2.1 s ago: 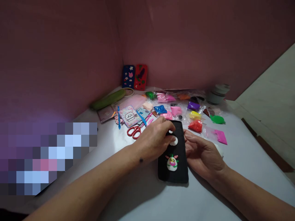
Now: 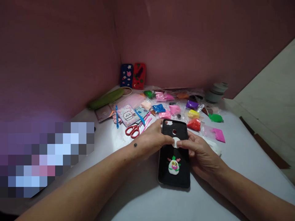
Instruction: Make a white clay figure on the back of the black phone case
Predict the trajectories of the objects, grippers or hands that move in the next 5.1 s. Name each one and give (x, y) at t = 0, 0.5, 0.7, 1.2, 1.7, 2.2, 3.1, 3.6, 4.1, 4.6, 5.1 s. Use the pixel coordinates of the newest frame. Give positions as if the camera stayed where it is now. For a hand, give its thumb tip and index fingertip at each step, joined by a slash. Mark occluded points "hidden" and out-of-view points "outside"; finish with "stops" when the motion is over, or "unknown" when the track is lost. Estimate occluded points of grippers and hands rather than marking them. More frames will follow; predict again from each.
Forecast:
black phone case: (174, 153) (175, 154) (174, 154) (175, 157) (172, 155) (172, 156) (172, 157) (172, 159) (173, 159) stops
left hand: (176, 141)/(175, 126) (180, 145)/(175, 124) (177, 146)/(173, 123) (178, 146)/(176, 123) (176, 143)/(173, 123) (177, 144)/(174, 122) (178, 146)/(170, 119) (175, 143)/(170, 119) (177, 148)/(173, 126) (176, 145)/(174, 126) (180, 147)/(174, 125)
right hand: (175, 143)/(173, 131) (175, 141)/(174, 132) (174, 140)/(173, 132) (178, 138)/(176, 132) (173, 146)/(172, 131) (175, 145)/(173, 130) (173, 145)/(171, 129) (175, 144)/(172, 128) (176, 143)/(174, 129) (176, 141)/(174, 129) (174, 144)/(173, 131)

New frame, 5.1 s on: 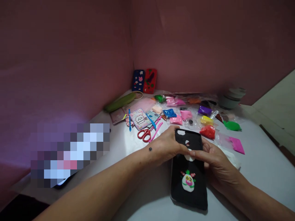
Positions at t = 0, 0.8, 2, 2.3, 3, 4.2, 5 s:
black phone case: (189, 168) (187, 168) (184, 170) (184, 172) (182, 167) (188, 169) (202, 172)
bag of white clay: (233, 161) (233, 161) (219, 154) (221, 157) (215, 159) (218, 155) (226, 153)
left hand: (195, 155)/(187, 131) (180, 127)/(179, 130) (173, 133)/(176, 136) (174, 134)/(178, 134) (173, 131)/(176, 131) (178, 133)/(181, 133) (192, 131)/(193, 129)
right hand: (188, 151)/(186, 137) (191, 146)/(186, 135) (215, 156)/(216, 144) (216, 157)/(214, 142) (213, 160)/(207, 149) (215, 157)/(213, 148) (211, 155)/(199, 147)

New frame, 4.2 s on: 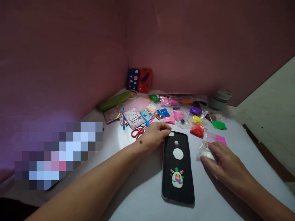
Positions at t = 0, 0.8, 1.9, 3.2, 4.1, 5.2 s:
black phone case: (178, 166) (189, 167) (198, 167) stops
bag of white clay: (205, 152) (211, 150) stops
left hand: (170, 132)/(173, 132) (183, 130)/(183, 128) (199, 153)/(209, 154) (203, 155)/(208, 155) (200, 152)/(206, 153) (201, 154)/(206, 154)
right hand: (202, 154)/(201, 146) (197, 152)/(188, 145) (198, 158)/(193, 150) (198, 154)/(192, 146) stops

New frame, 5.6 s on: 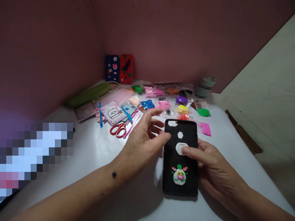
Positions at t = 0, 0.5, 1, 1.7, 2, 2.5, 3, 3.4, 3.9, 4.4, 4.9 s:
black phone case: (180, 158) (175, 161) (174, 161) (172, 161) (171, 161) (158, 151) (159, 153) (165, 171) stops
bag of white clay: hidden hidden hidden hidden hidden (185, 144) (188, 140) (182, 146) (180, 146) (181, 152) (182, 157)
left hand: (173, 136)/(168, 115) (179, 150)/(174, 131) (177, 148)/(174, 131) (174, 148)/(172, 131) (171, 149)/(171, 132) (163, 139)/(159, 123) (157, 133)/(151, 121) (173, 141)/(173, 144) (169, 146)/(176, 142) (174, 148)/(177, 147) (174, 148)/(177, 151)
right hand: (180, 146)/(175, 137) (176, 147)/(172, 143) (178, 149)/(174, 143) (175, 149)/(170, 141) (175, 148)/(170, 141) (189, 139)/(186, 133) (187, 143)/(186, 131) (185, 150)/(178, 133) (184, 152)/(177, 131) (182, 156)/(170, 136) (184, 160)/(171, 146)

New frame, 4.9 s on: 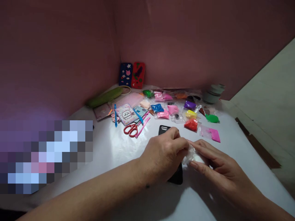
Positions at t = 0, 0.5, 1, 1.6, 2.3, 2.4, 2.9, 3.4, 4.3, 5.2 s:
bag of white clay: (193, 157) (195, 157) (199, 156) (199, 158) (200, 148) (201, 149) (198, 142) stops
small piece of white clay: hidden hidden hidden hidden (185, 137) (185, 138) (199, 154) (198, 154) (198, 154) (185, 135)
left hand: (185, 148)/(187, 152) (187, 148)/(188, 153) (187, 149)/(190, 152) (188, 147)/(193, 149) (191, 134)/(186, 139) (192, 135)/(187, 139) (203, 152)/(201, 157) (202, 158)/(199, 151) (196, 154)/(199, 159) (186, 135)/(185, 140)
right hand: (194, 160)/(182, 147) (197, 161)/(186, 143) (198, 161)/(187, 145) (196, 162)/(186, 143) (198, 147)/(197, 143) (202, 145)/(199, 139) (197, 159)/(195, 153) (199, 154)/(199, 160) (197, 151)/(200, 161) (197, 147)/(197, 154)

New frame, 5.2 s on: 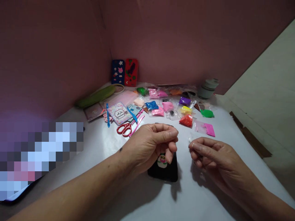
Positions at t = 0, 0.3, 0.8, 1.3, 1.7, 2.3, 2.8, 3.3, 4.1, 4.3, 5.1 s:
small piece of white clay: (177, 133) (178, 132) (172, 131) (173, 130) (178, 135) (188, 147) (188, 148) (187, 152) stops
left hand: (179, 132)/(177, 138) (176, 132)/(177, 139) (171, 129)/(178, 133) (172, 132)/(177, 132) (180, 134)/(180, 140) (188, 145)/(190, 149) (185, 146)/(193, 148) (189, 153)/(188, 154) (189, 150)/(188, 153) (187, 151)/(188, 154) (190, 150)/(189, 155)
right hand: (190, 144)/(191, 151) (188, 145)/(190, 153) (185, 145)/(186, 152) (186, 145)/(187, 151) (190, 148)/(186, 145) (186, 149)/(186, 157) (186, 149)/(188, 158) (183, 151)/(186, 161) (187, 150)/(187, 160) (185, 152)/(187, 159) (186, 147)/(189, 156)

